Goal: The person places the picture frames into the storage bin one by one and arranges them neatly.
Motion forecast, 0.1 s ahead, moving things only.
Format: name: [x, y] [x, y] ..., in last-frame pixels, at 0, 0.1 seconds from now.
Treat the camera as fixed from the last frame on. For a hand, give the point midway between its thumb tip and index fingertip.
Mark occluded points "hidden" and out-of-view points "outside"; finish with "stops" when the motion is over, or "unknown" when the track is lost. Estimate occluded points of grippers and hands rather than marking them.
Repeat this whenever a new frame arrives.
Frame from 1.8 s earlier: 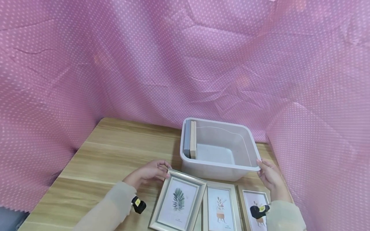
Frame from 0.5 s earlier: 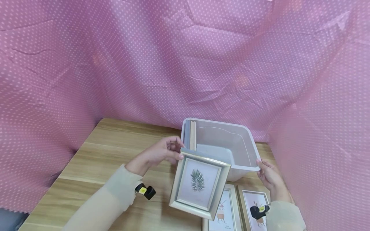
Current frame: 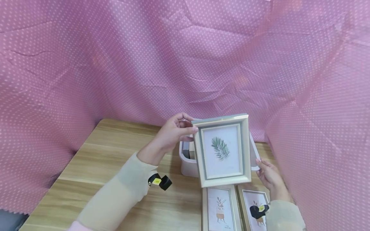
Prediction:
silver picture frame with green leaf print: [222, 150] [224, 141]

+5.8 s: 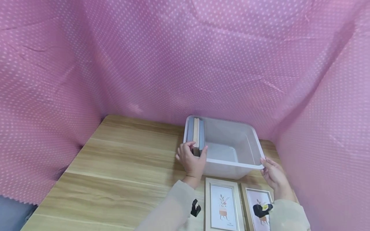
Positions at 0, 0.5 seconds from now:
left hand: [198, 144] [193, 137]

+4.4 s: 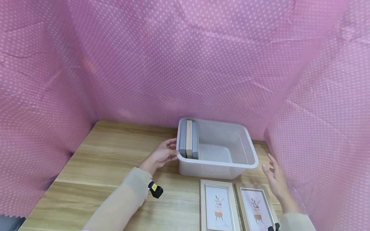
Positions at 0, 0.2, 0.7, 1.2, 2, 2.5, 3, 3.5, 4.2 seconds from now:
tan wooden picture frame with potted plant print: [256, 210] [256, 210] [256, 210] [256, 210] [255, 212] [254, 212] [255, 213] [261, 209] [265, 203]
right hand: [264, 160] [262, 167] [252, 182] [245, 187] [243, 188] [242, 188] [242, 189] [249, 184] [255, 180]

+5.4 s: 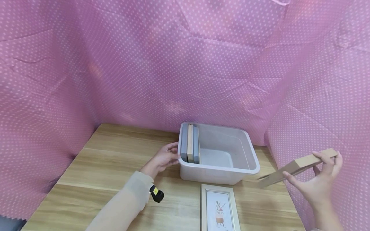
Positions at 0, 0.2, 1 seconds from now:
tan wooden picture frame with potted plant print: [297, 169] [297, 160] [258, 130]
right hand: [297, 164] [297, 156] [253, 129]

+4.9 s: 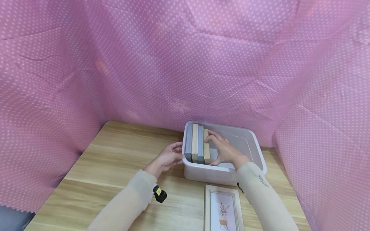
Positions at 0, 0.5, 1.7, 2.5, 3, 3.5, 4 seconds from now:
right hand: [205, 153] [206, 153] [222, 149] [213, 188] [215, 199] [215, 196] [215, 194]

